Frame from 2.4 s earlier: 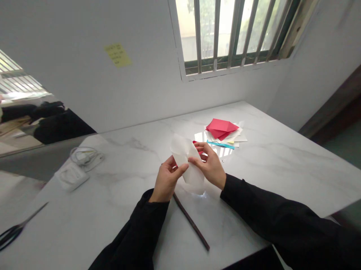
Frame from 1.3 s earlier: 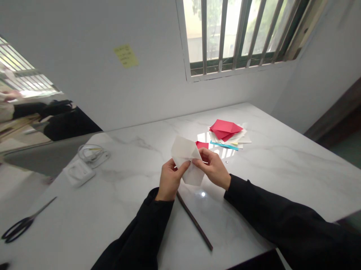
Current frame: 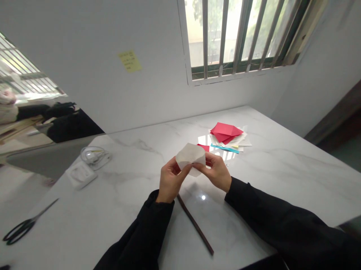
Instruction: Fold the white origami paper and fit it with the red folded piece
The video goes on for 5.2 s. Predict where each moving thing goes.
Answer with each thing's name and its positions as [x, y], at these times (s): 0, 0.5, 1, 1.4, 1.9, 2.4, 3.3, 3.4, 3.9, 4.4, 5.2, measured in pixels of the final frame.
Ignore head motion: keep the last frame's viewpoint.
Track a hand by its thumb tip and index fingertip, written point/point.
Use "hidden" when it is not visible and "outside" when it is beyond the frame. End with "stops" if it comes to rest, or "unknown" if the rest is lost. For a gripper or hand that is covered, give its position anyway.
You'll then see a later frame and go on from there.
white folded origami paper: [191, 157] [194, 176] [195, 174] [195, 175] [192, 158] stops
left hand: [193, 165]/[190, 157] [191, 170]/[191, 172] [191, 170]/[191, 170] [191, 170]/[192, 172] [193, 166]/[188, 157] [192, 165]/[189, 157] [194, 165]/[193, 157] stops
right hand: [193, 165]/[192, 160] [198, 165]/[197, 169] [199, 164]/[199, 166] [201, 165]/[198, 168] [196, 164]/[197, 160] [195, 165]/[193, 157] [197, 163]/[194, 157] [198, 162]/[194, 153] [196, 166]/[195, 147] [196, 165]/[194, 153] [195, 167]/[193, 154]

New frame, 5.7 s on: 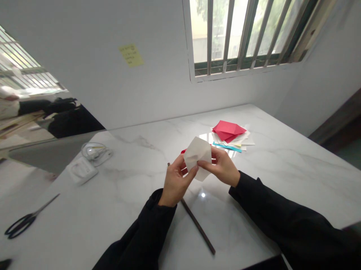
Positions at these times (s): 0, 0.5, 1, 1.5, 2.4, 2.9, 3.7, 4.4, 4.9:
white folded origami paper: [198, 157] [196, 160] [196, 156] [196, 156] [199, 158] [200, 172] [205, 183] [209, 193] [209, 193]
left hand: [200, 167]/[195, 154] [195, 163]/[191, 153] [199, 166]/[194, 153] [198, 165]/[194, 155] [197, 166]/[196, 163] [197, 176]/[198, 163] [200, 176]/[203, 176] [205, 184]/[204, 187] [207, 185]/[205, 188]
right hand: [197, 164]/[196, 152] [197, 164]/[195, 153] [196, 165]/[194, 155] [196, 166]/[194, 156] [198, 164]/[198, 159] [206, 163]/[200, 167] [210, 172]/[203, 180] [224, 185]/[211, 188] [217, 188]/[209, 189]

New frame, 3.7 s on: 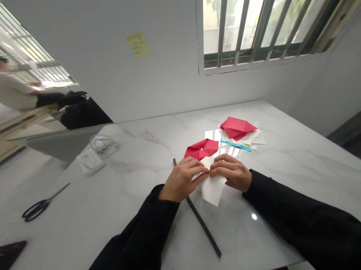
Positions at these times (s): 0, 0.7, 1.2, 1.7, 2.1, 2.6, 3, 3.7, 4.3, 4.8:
white folded origami paper: [213, 181] [215, 192] [216, 192] [215, 193] [215, 193] [215, 193] [216, 195] [216, 195] [216, 191] [215, 189]
left hand: [207, 174]/[210, 174] [211, 182]/[210, 186] [213, 184]/[211, 186] [210, 182]/[210, 186] [212, 184]/[212, 186] [212, 185]/[211, 187] [213, 185]/[211, 189] [214, 184]/[212, 189] [211, 187]/[213, 187] [209, 186]/[208, 190]
right hand: [218, 171]/[210, 178] [231, 184]/[218, 187] [224, 187]/[215, 187] [221, 187]/[217, 187] [223, 188]/[217, 187] [224, 191]/[219, 188] [226, 193]/[220, 190] [227, 193]/[222, 191] [228, 190]/[214, 184] [228, 189]/[216, 185]

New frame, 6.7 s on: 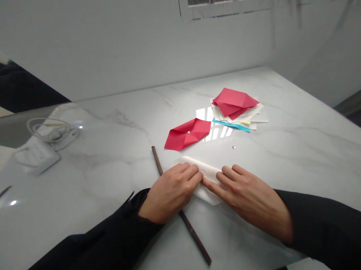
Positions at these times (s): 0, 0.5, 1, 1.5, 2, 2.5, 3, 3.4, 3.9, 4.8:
white folded origami paper: [204, 180] [205, 181] [205, 180] [204, 181] [196, 175] [199, 173] [179, 141] [191, 141] [192, 149] [194, 149]
left hand: [196, 183]/[198, 186] [198, 182]/[198, 186] [197, 182]/[197, 187] [196, 181]/[195, 187] [171, 177]/[187, 172] [189, 177]/[201, 169] [170, 135]/[170, 130] [183, 157]/[182, 140] [191, 165]/[189, 146] [191, 165]/[189, 148]
right hand: [220, 189]/[207, 179] [221, 190]/[207, 180] [222, 189]/[206, 180] [220, 190]/[205, 180] [240, 148]/[221, 149] [234, 142]/[220, 139] [201, 132]/[192, 122] [194, 159]/[193, 143] [196, 160]/[196, 151] [197, 163]/[195, 154]

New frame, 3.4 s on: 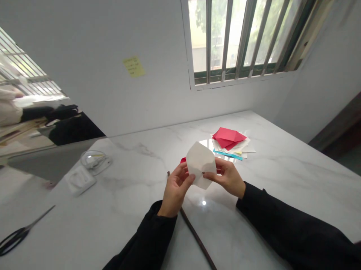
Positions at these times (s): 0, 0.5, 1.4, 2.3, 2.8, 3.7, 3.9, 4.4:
white folded origami paper: [201, 164] [202, 169] [203, 169] [202, 171] [203, 171] [201, 173] [201, 174] [202, 177]
left hand: [196, 174]/[195, 164] [202, 180]/[200, 168] [202, 180]/[200, 169] [201, 179]/[200, 170] [202, 180]/[200, 170] [201, 180]/[198, 171] [201, 180]/[199, 172] [203, 180]/[201, 175]
right hand: [203, 176]/[202, 166] [205, 177]/[204, 172] [205, 179]/[203, 173] [205, 181]/[205, 176] [204, 180]/[206, 177] stops

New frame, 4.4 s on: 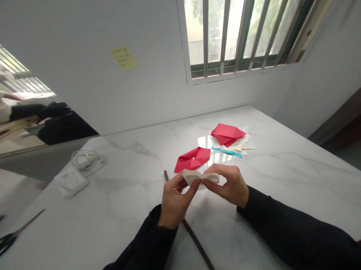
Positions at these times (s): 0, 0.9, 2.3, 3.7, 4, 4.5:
white folded origami paper: [200, 178] [198, 168] [206, 179] [224, 144] [217, 150] [221, 147]
left hand: [201, 181]/[199, 175] [200, 179]/[195, 166] [201, 185]/[201, 179] [182, 168]/[183, 167] [188, 175]/[191, 165] [188, 172]/[194, 167]
right hand: [204, 182]/[204, 180] [201, 179]/[197, 170] [206, 182]/[206, 180] [219, 150]/[219, 146] [215, 155]/[215, 151] [219, 150]/[218, 146]

